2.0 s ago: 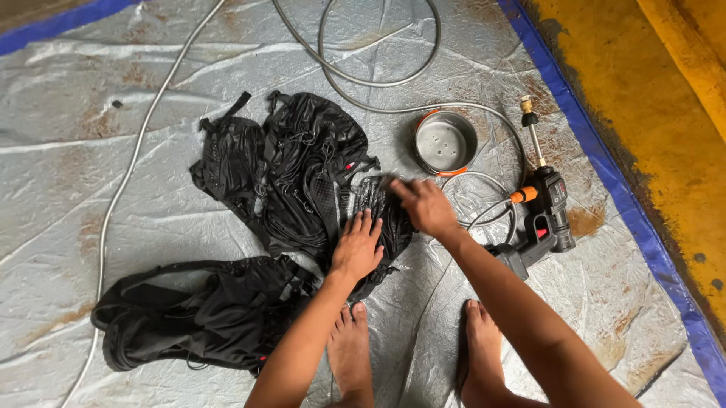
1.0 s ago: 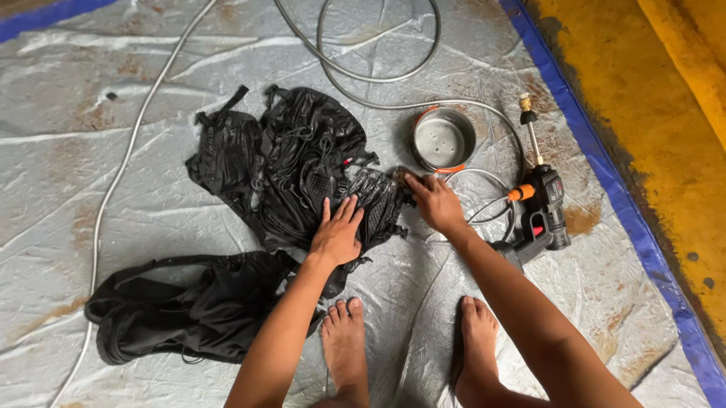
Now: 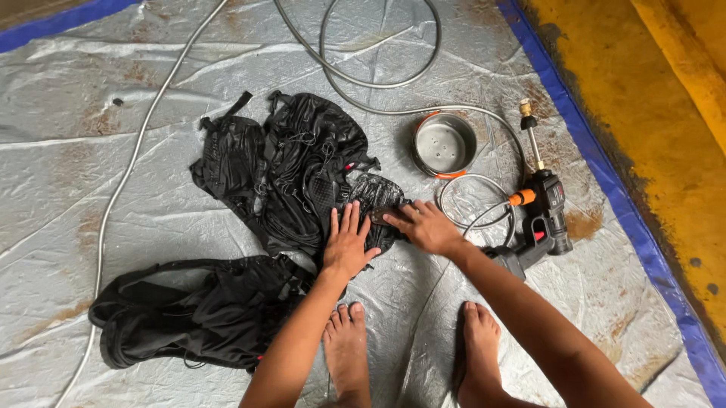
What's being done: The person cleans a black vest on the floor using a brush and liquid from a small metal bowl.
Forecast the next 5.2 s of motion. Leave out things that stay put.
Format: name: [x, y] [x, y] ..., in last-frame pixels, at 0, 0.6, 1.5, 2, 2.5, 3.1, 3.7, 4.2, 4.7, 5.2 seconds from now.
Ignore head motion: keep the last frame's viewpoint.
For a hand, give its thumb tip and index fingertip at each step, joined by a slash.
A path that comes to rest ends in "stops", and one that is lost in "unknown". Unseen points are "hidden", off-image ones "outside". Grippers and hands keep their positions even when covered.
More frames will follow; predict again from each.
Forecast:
small brown scrub brush: [388, 216] [385, 215] [398, 204] [391, 220] [388, 202] [385, 203] [385, 206] [401, 197] [395, 208] [374, 216]
left hand: [382, 250]/[369, 216] [382, 250]/[370, 214] [383, 249]/[371, 211] [382, 249]/[370, 212] [382, 249]/[370, 212] [381, 249]/[370, 212] [382, 249]/[370, 213] [377, 252]/[370, 215] [366, 254]/[362, 223] [374, 252]/[364, 220]
right hand: [402, 229]/[386, 218] [398, 232]/[385, 215] [410, 221]/[395, 201] [401, 235]/[383, 218] [393, 219]/[381, 197] [390, 219]/[376, 201] [389, 223]/[375, 203] [408, 217]/[396, 196] [401, 226]/[387, 205] [391, 237]/[370, 215]

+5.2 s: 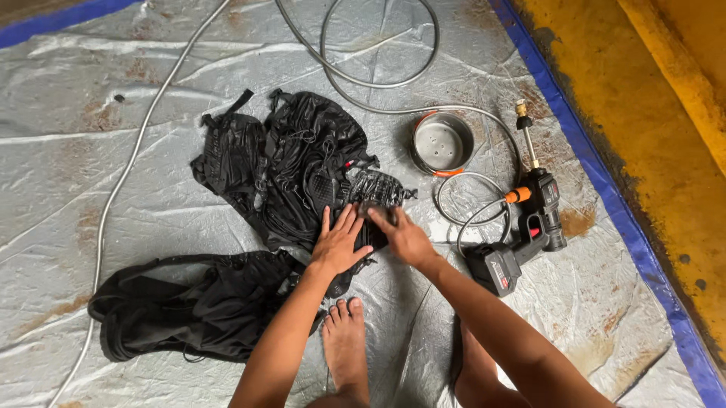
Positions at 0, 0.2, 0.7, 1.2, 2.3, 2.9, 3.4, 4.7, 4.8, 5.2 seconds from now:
small brown scrub brush: [373, 212] [375, 197] [432, 137] [428, 146] [392, 188] [375, 196] [372, 194] [380, 181] [380, 178] [366, 205]
left hand: [373, 248]/[363, 217] [375, 248]/[368, 218] [373, 247]/[379, 224] [374, 254]/[379, 223] [376, 253]/[376, 230] [366, 254]/[367, 226] [365, 259]/[373, 238] [355, 259]/[356, 229] stops
right hand: [389, 233]/[369, 211] [390, 213]/[368, 194] [431, 153]/[441, 137] [427, 165]/[435, 142] [400, 208]/[396, 186] [380, 214]/[370, 193] [377, 208]/[362, 191] [384, 200]/[374, 179] [384, 198]/[376, 177] [372, 222]/[360, 203]

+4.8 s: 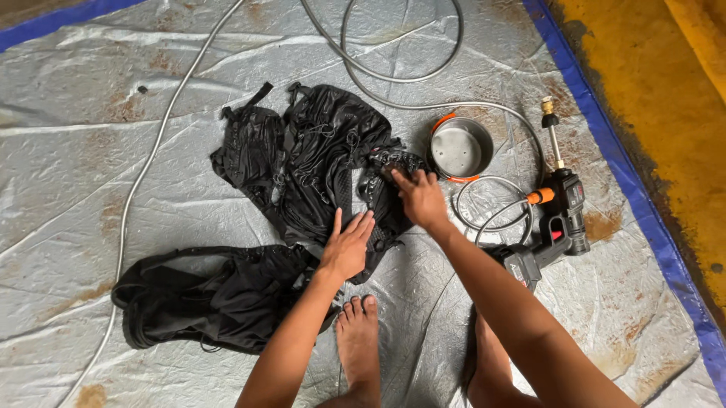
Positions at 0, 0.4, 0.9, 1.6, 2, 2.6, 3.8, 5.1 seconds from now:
small brown scrub brush: [396, 175] [381, 201] [405, 174] [374, 207] [399, 175] [421, 187] [417, 193] [388, 239]
left hand: [364, 248]/[371, 221] [365, 250]/[371, 222] [365, 251]/[372, 221] [365, 251]/[371, 222] [366, 251]/[372, 222] [365, 250]/[370, 222] [368, 251]/[372, 222] [379, 223]/[376, 223]
right hand: [399, 194]/[391, 173] [387, 218]/[375, 198] [408, 198]/[404, 174] [383, 220]/[370, 211] [401, 201]/[391, 182] [426, 209]/[419, 186] [421, 217]/[415, 193] [378, 251]/[395, 244]

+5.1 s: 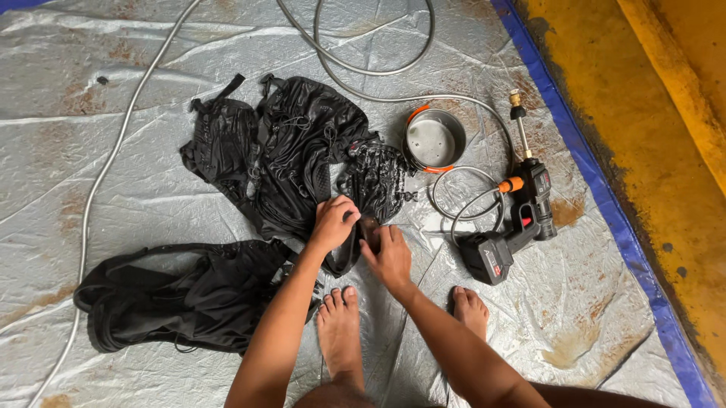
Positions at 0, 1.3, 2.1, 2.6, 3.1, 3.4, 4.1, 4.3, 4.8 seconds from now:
left hand: [360, 215]/[357, 215] [338, 229]/[343, 222] [348, 229]/[350, 205] [348, 244]/[351, 211] [350, 243]/[350, 210] [349, 242]/[350, 209] [362, 223]/[361, 219] [355, 229]/[357, 222] [352, 242]/[359, 216]
right hand: [360, 242]/[377, 235] [353, 249]/[347, 230] [359, 237]/[366, 213] [357, 238]/[360, 187] [351, 231]/[360, 177] [355, 220]/[366, 164] [369, 217]/[371, 218] [367, 222]/[367, 207] [364, 199]/[359, 168]

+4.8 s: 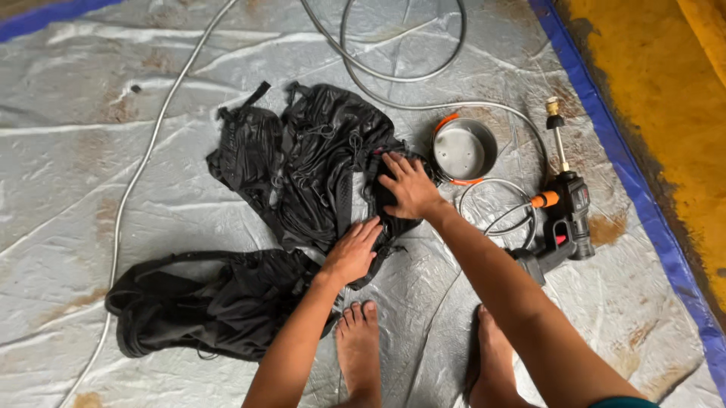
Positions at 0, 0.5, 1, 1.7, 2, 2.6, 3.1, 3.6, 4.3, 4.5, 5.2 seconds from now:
right hand: [387, 212]/[383, 180] [389, 222]/[390, 190] [381, 230]/[382, 191] [390, 213]/[388, 165] [400, 217]/[396, 178] [412, 227]/[403, 194] [404, 221]/[400, 187] [383, 219]/[385, 183] [382, 220]/[386, 187] [397, 237]/[387, 204] [402, 214]/[402, 188]

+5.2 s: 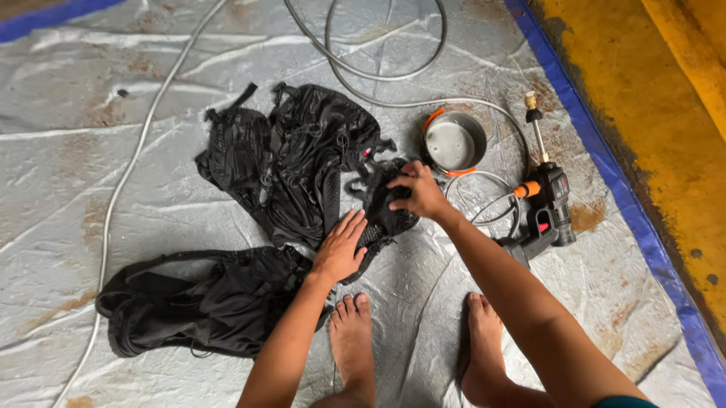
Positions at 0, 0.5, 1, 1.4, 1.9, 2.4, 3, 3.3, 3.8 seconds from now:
right hand: [390, 210]/[389, 184] [377, 213]/[386, 187] [391, 208]/[395, 193] [395, 188]/[398, 180] [374, 240]/[390, 204] [374, 227]/[391, 186] [374, 262]/[375, 208] [374, 262]/[371, 202] [381, 251]/[387, 188]

